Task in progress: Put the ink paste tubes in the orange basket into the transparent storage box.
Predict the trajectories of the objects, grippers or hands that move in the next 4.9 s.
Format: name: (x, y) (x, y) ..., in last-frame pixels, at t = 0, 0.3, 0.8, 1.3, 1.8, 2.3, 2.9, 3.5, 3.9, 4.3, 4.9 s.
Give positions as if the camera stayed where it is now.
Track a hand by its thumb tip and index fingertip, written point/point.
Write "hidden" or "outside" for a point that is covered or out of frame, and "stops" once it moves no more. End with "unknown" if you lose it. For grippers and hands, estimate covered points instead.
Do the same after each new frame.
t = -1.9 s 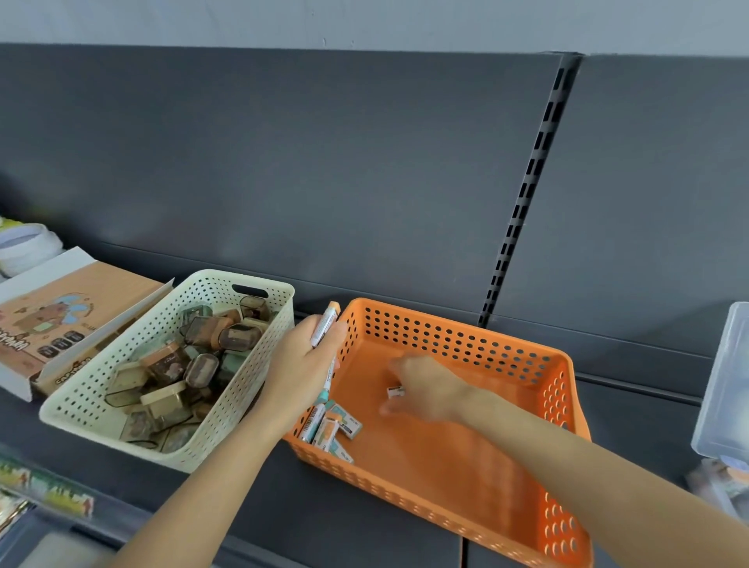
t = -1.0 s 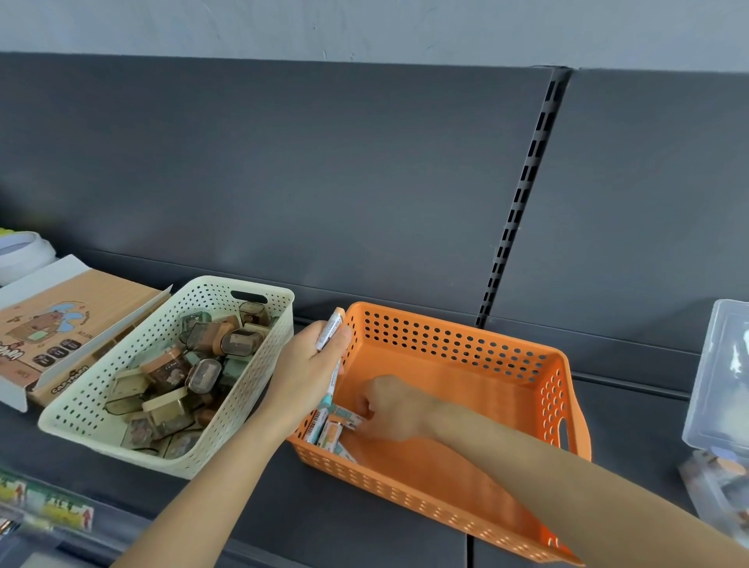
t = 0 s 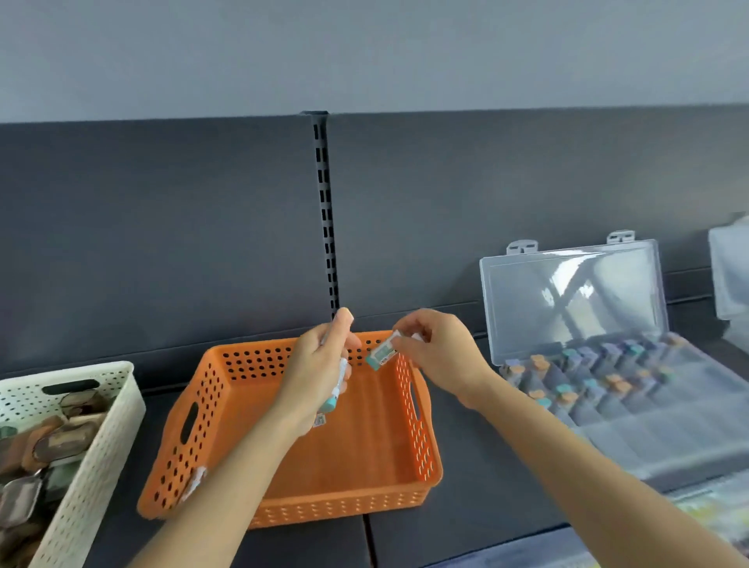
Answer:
orange-capped ink paste tube: (385, 336) (458, 320) (629, 328) (678, 340) (690, 345) (712, 353) (697, 373) (627, 424) (605, 444) stops
teal-capped ink paste tube: (384, 350) (492, 347) (666, 351) (702, 376) stops
teal-capped ink paste tube: (334, 389) (449, 380) (616, 382) (655, 401) (652, 394) hidden hidden hidden hidden (566, 432) (638, 399)
left hand: (346, 308)/(361, 345) (469, 309)/(471, 343) (622, 327)/(628, 349) (665, 340)/(656, 352) (681, 344)/(671, 346) (684, 350)/(687, 349) (669, 368)/(674, 363) (594, 418)/(611, 418) (576, 431)/(593, 431) (549, 398)/(556, 379) (620, 367)/(619, 363)
right hand: (397, 333)/(395, 333) (506, 336)/(506, 336) (676, 337)/(670, 335) (698, 365)/(685, 362) (724, 340)/(696, 340) (715, 361)/(712, 357) (706, 349)/(688, 334) (636, 384)/(617, 378) (627, 386)/(608, 381) (626, 382)/(607, 378) (649, 412)/(624, 394)

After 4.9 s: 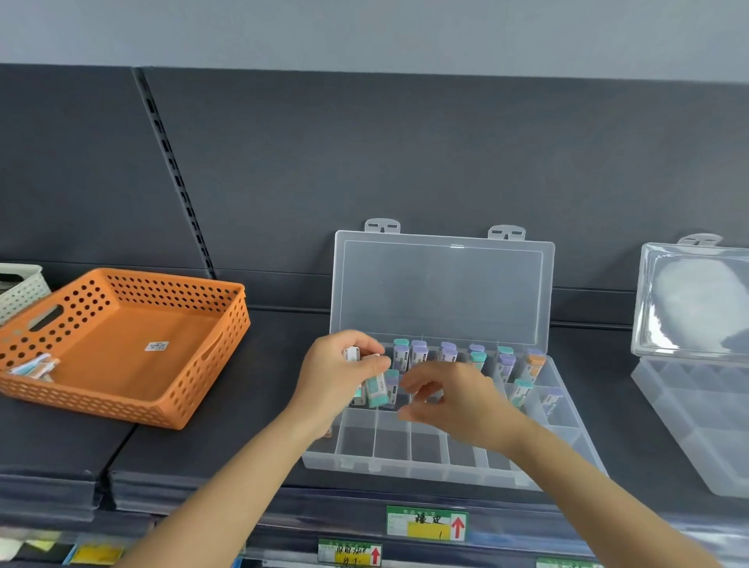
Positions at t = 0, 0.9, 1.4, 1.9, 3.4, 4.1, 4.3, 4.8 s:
teal-capped ink paste tube: (376, 388) (393, 420) (393, 423) (393, 423) hidden hidden hidden hidden
teal-capped ink paste tube: (355, 375) (354, 388) (365, 405) (356, 424) hidden hidden hidden hidden
left hand: (385, 355)/(384, 350) (370, 391)/(380, 363) (377, 397)/(386, 386) (374, 409)/(378, 372) (25, 350)/(25, 304) (12, 341)/(15, 308) stops
right hand: (397, 406)/(395, 385) (398, 402)/(398, 406) (395, 393)/(391, 375) (400, 393)/(392, 369) (111, 339)/(117, 310) (46, 388)/(37, 360) (58, 383)/(40, 360) (106, 369)/(99, 355)

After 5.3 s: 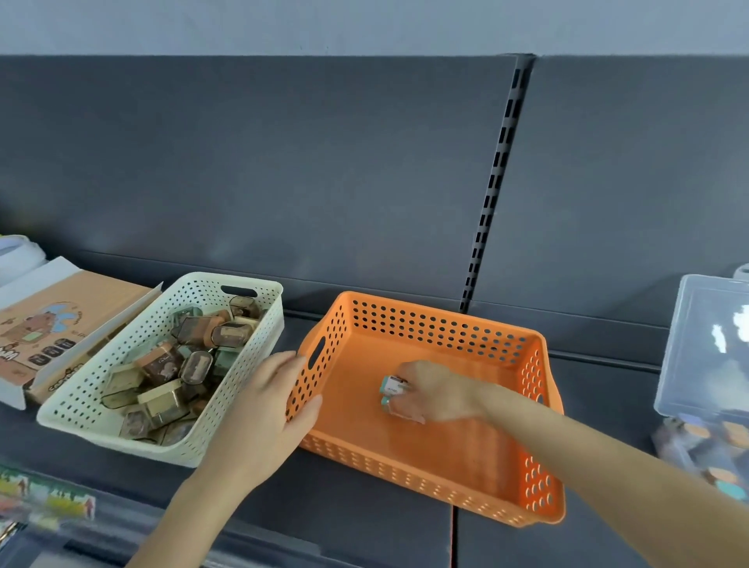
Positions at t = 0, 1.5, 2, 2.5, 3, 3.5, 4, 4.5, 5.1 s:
teal-capped ink paste tube: (393, 386) outside outside outside outside stops
orange-capped ink paste tube: (404, 404) outside outside outside outside outside outside outside outside
left hand: (317, 390)/(308, 341) outside outside outside outside outside outside outside outside
right hand: (394, 402)/(402, 405) outside outside outside outside outside outside outside outside

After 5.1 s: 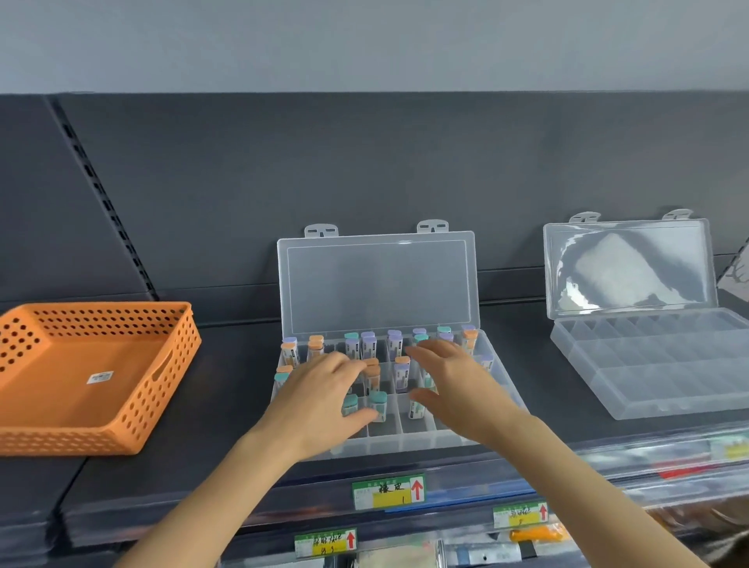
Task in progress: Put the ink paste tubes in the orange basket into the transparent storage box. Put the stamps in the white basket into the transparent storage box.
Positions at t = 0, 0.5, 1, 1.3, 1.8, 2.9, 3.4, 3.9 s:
left hand: (383, 404)/(374, 352) (242, 432)/(220, 384) outside outside outside outside outside outside
right hand: (406, 387)/(402, 342) (294, 409)/(290, 361) (14, 516)/(37, 450) outside outside outside outside outside

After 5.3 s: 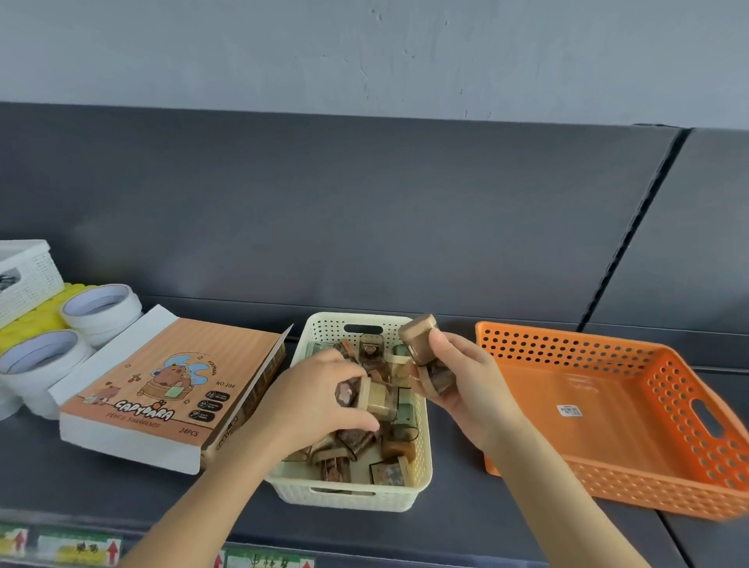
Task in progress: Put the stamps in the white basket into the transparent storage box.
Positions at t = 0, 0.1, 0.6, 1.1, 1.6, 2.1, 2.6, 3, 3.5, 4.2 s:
olive-tan stamp: (377, 398) (388, 385) (556, 424) outside outside outside outside outside outside outside
tan-brown stamp: (419, 338) (437, 346) (645, 429) outside outside outside outside outside outside outside
reddish-brown stamp: (348, 394) (357, 381) (515, 412) outside outside outside hidden hidden hidden hidden
dark brown stamp: (437, 376) (452, 388) (649, 488) outside outside outside outside outside outside outside
left hand: (385, 419)/(372, 361) (397, 402)/(382, 348) (566, 453)/(549, 394) outside outside outside outside outside outside outside
right hand: (429, 335)/(411, 341) (450, 342)/(428, 347) (658, 437)/(632, 425) outside outside outside outside outside outside outside

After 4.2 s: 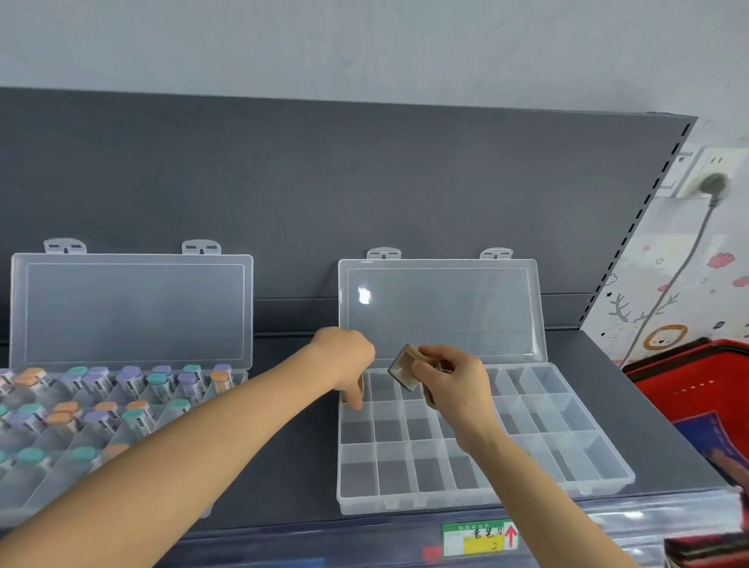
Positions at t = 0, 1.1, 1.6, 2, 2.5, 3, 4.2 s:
tan-brown stamp: (408, 367) (378, 385) (391, 380) stops
reddish-brown stamp: hidden (332, 374) (383, 359) (422, 372) (422, 386) (423, 370) (423, 370)
dark brown stamp: (435, 386) hidden (459, 376) (484, 376) (457, 374) (443, 388) (435, 363)
left hand: (364, 403)/(345, 375) (342, 383)/(348, 353) (395, 373)/(392, 333) (434, 399)/(419, 360) (424, 399)/(420, 359) (397, 398)/(399, 360) (390, 373)/(384, 331)
right hand: (418, 365)/(409, 357) (391, 380)/(384, 386) (450, 364)/(448, 351) (479, 354)/(472, 355) (450, 383)/(452, 349) (444, 400)/(437, 375) (445, 373)/(437, 348)

